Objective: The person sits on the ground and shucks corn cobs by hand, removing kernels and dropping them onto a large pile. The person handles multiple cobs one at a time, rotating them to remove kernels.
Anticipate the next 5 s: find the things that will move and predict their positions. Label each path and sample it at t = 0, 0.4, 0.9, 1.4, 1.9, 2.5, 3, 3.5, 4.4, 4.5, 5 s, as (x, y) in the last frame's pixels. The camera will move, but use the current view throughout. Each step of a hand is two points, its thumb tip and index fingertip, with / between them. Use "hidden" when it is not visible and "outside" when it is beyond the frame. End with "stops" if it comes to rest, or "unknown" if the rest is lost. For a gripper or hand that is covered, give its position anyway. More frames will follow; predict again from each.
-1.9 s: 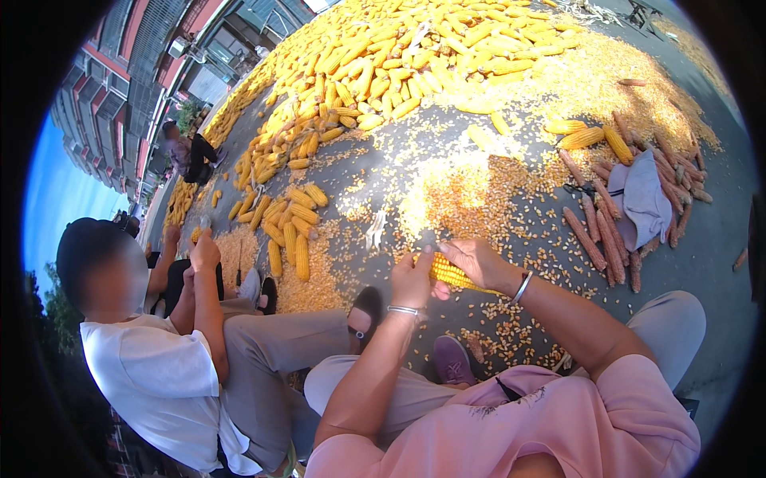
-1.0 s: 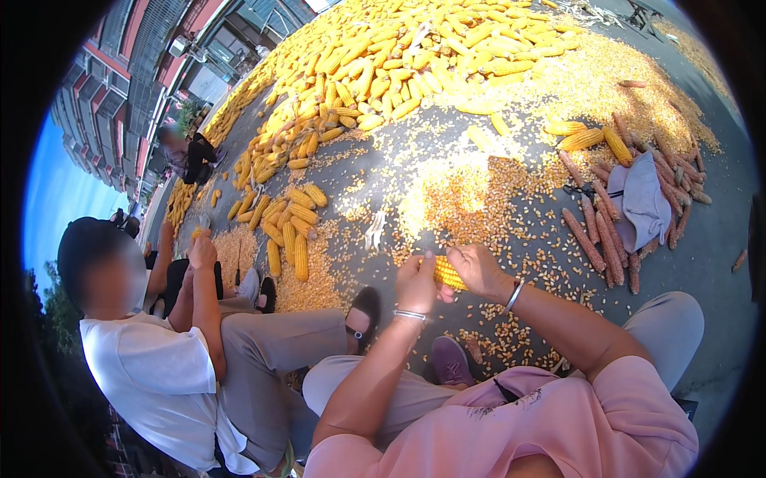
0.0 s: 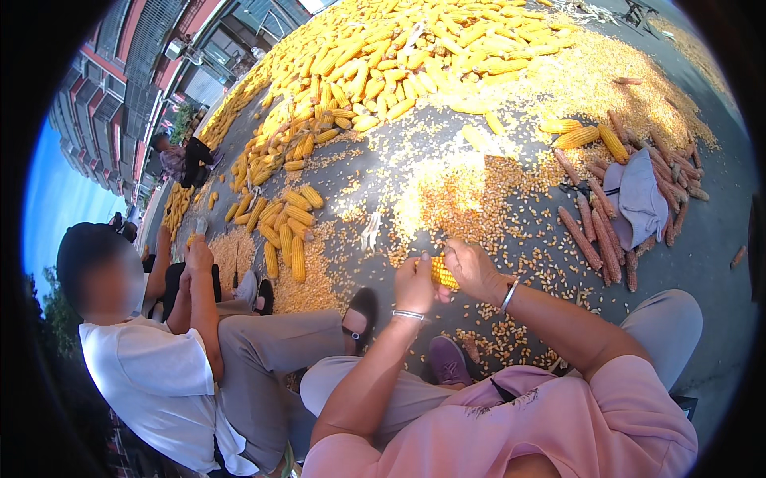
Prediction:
left hand: (425, 254)/(435, 264) (418, 252)/(429, 261) (414, 251)/(425, 260) (422, 251)/(427, 258) (404, 241)/(418, 245) (407, 242)/(423, 247) (403, 243)/(419, 246) (409, 243)/(422, 250) (420, 243)/(435, 250) stops
right hand: (447, 252)/(452, 256) (436, 255)/(442, 265) (432, 266)/(443, 268) (438, 248)/(445, 258) (423, 254)/(443, 257) (425, 248)/(442, 264) (431, 244)/(441, 258) (438, 240)/(440, 247) (439, 237)/(442, 253) (438, 240)/(437, 252) (438, 243)/(445, 256)

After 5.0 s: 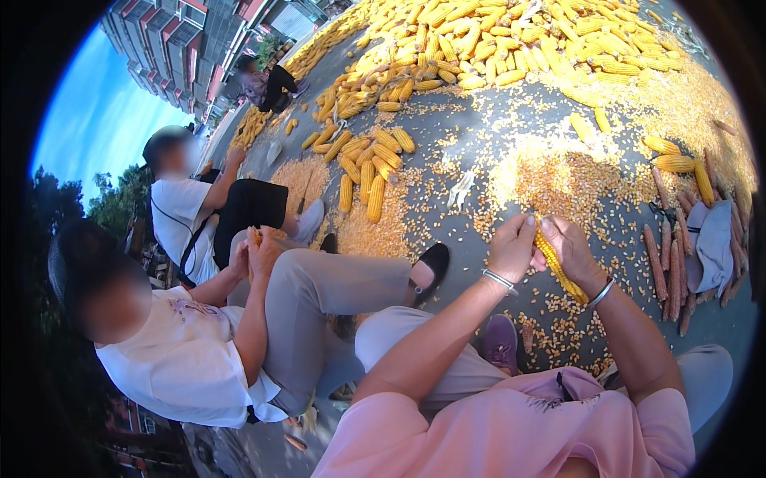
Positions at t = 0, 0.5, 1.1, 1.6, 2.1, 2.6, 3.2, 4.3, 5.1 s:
partly shelled yellow corn cob: (555, 262) (553, 258) (551, 250) (551, 247) (552, 252) (549, 258) (545, 237) (525, 210) (520, 214)
left hand: (530, 218)/(540, 229) (539, 225)/(533, 220) (550, 240)/(546, 221) (545, 235)/(542, 214) (554, 245)/(544, 233) (544, 248)/(537, 234) (530, 225)/(523, 201) (500, 182)/(503, 187) (492, 183)/(493, 199)
right hand: (543, 220)/(543, 235) (550, 215)/(541, 226) (539, 213)/(548, 235) (549, 208)/(543, 230) (545, 216)/(543, 237) (536, 234)/(536, 238) (552, 228)/(548, 234) (531, 221)/(528, 210) (528, 232)/(526, 215)

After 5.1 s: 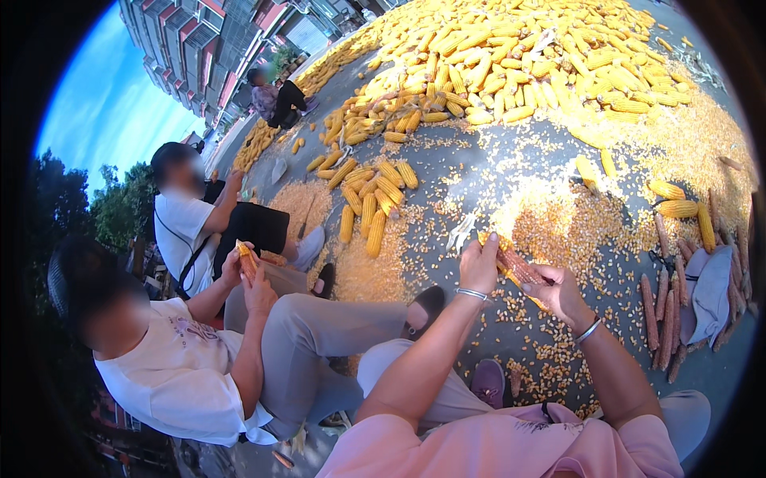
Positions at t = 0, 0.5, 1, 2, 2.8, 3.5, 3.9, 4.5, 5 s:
partly shelled yellow corn cob: (517, 269) (515, 266) (517, 266) (515, 268) (522, 269) (537, 286) (519, 297) (522, 285) (509, 297)
left hand: (492, 236)/(492, 251) (491, 232)/(491, 254) (486, 235)/(494, 246) (494, 237)/(491, 247) (504, 242)/(501, 238) (512, 251)/(516, 255) (487, 254)/(504, 262) (492, 249)/(504, 251) (477, 250)/(484, 255)
right hand: (523, 289)/(523, 270) (522, 290)/(524, 270) (534, 279)/(527, 271) (520, 294)/(523, 273) (527, 293)/(529, 273) (543, 318)/(556, 289) (534, 331)/(547, 302) (530, 310)/(531, 290) (514, 323)/(512, 305)

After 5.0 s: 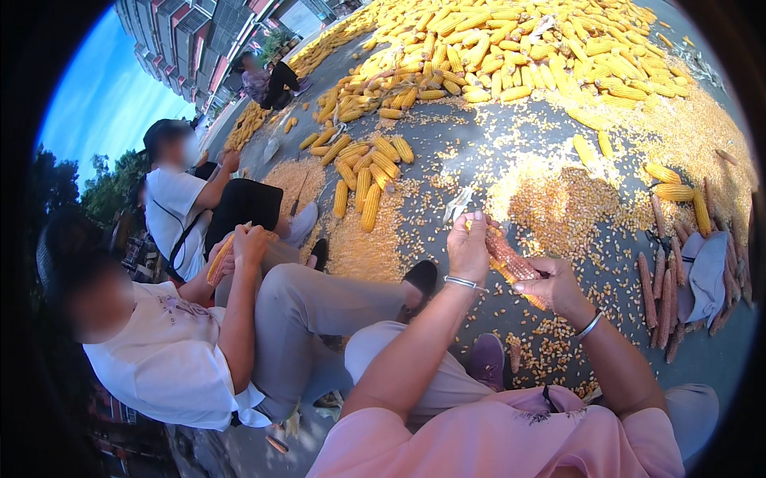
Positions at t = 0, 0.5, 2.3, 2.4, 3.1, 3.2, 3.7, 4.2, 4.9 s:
partly shelled yellow corn cob: (511, 263) (519, 263) (528, 269) (528, 270) (533, 274) (535, 274) (529, 279) (532, 283) (545, 299)
left hand: (478, 214)/(484, 220) (474, 202)/(500, 217) (492, 212)/(510, 209) (493, 212)/(509, 210) (496, 216)/(520, 211) (499, 217)/(521, 212) (491, 215)/(516, 218) (502, 220)/(511, 227) (526, 238)/(539, 249)
right hand: (517, 289)/(514, 271) (527, 292)/(526, 271) (535, 279)/(527, 281) (535, 279)/(527, 282) (543, 280)/(530, 286) (546, 281)/(529, 286) (541, 281)/(530, 297) (542, 279)/(525, 295) (540, 265)/(530, 267)

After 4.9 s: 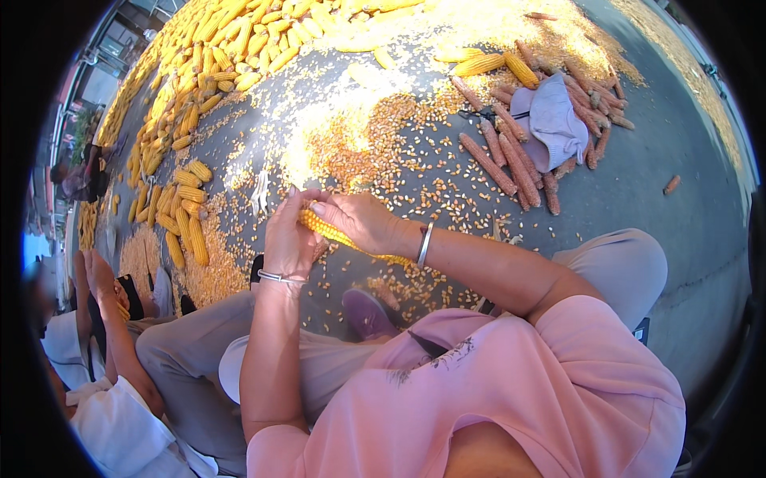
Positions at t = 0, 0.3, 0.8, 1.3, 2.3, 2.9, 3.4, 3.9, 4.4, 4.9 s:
partly shelled yellow corn cob: (349, 235) (347, 227) (349, 227) (342, 226) (335, 222) (323, 225) (317, 232) (328, 229) (330, 225) (321, 226)
left hand: (294, 190)/(316, 192) (295, 192)/(318, 202) (295, 191)/(320, 205) (277, 192)/(300, 206) (299, 190)/(312, 202) (287, 197)/(301, 207) (285, 212)/(303, 224) (291, 201)/(305, 217) (287, 200)/(299, 211) (282, 205)/(290, 216)
right hand: (317, 208)/(317, 214) (321, 198)/(335, 206) (326, 189)/(339, 211) (324, 200)/(334, 211) (327, 197)/(340, 208) (328, 207)/(344, 215) (325, 223)/(335, 231) (331, 223)/(328, 220) (333, 208)/(342, 215) (332, 221)/(338, 218)

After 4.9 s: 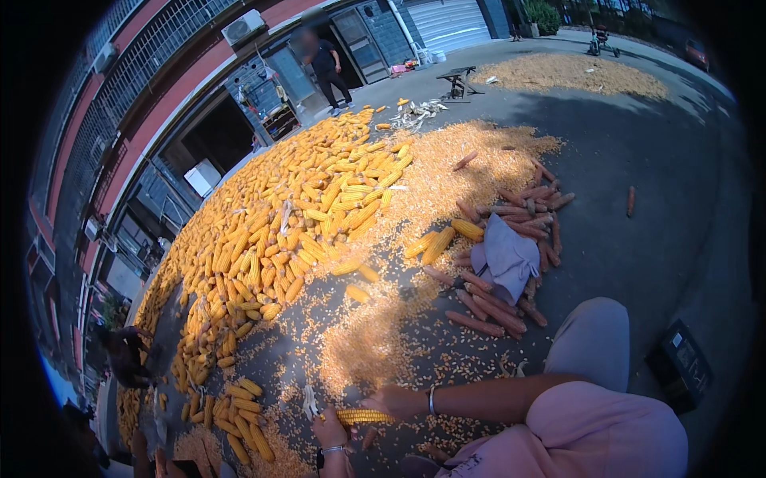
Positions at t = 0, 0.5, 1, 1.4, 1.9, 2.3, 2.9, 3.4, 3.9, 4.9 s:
partly shelled yellow corn cob: (360, 416) (358, 414) (364, 411) (355, 412) (359, 410) (350, 413) (348, 415) (342, 434) (378, 420) (405, 459)
left hand: (328, 407)/(336, 414) (317, 404)/(332, 411) (324, 403)/(334, 408) (313, 406)/(327, 414) (316, 405)/(330, 413) (308, 407)/(320, 415) (299, 407)/(308, 416) (291, 430)/(305, 438) (333, 411)/(340, 419) (354, 448)/(361, 450)
right hand: (366, 410)/(372, 408) (365, 411)/(377, 408) (369, 395)/(380, 400) (361, 403)/(376, 409) (368, 398)/(378, 398) (360, 403)/(374, 409) (362, 396)/(376, 413) (362, 408)/(381, 431) (395, 413)/(409, 424) (412, 450)/(419, 452)

